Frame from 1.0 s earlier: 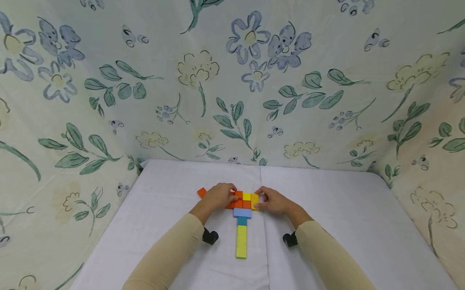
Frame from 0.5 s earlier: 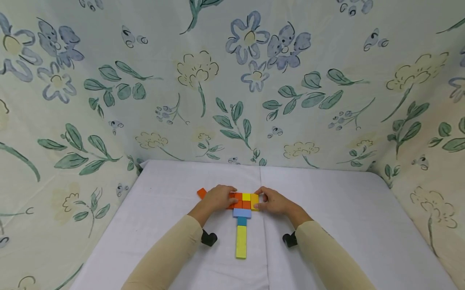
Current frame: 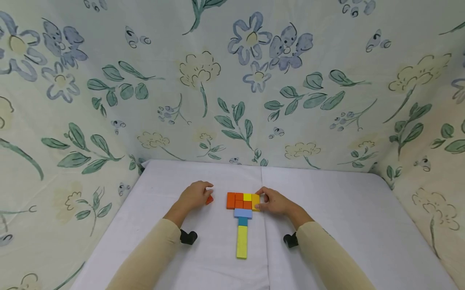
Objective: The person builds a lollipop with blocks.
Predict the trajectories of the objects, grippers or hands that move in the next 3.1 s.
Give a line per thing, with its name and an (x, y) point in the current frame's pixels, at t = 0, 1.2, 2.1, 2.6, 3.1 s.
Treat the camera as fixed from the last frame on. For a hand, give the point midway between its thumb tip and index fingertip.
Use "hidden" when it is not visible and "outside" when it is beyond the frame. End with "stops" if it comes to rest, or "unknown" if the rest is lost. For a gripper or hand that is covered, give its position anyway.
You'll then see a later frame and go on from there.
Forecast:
orange rectangular block: (208, 198) (211, 197) (240, 189) stops
left hand: (216, 190) (208, 198) (237, 191) (242, 189) (242, 190)

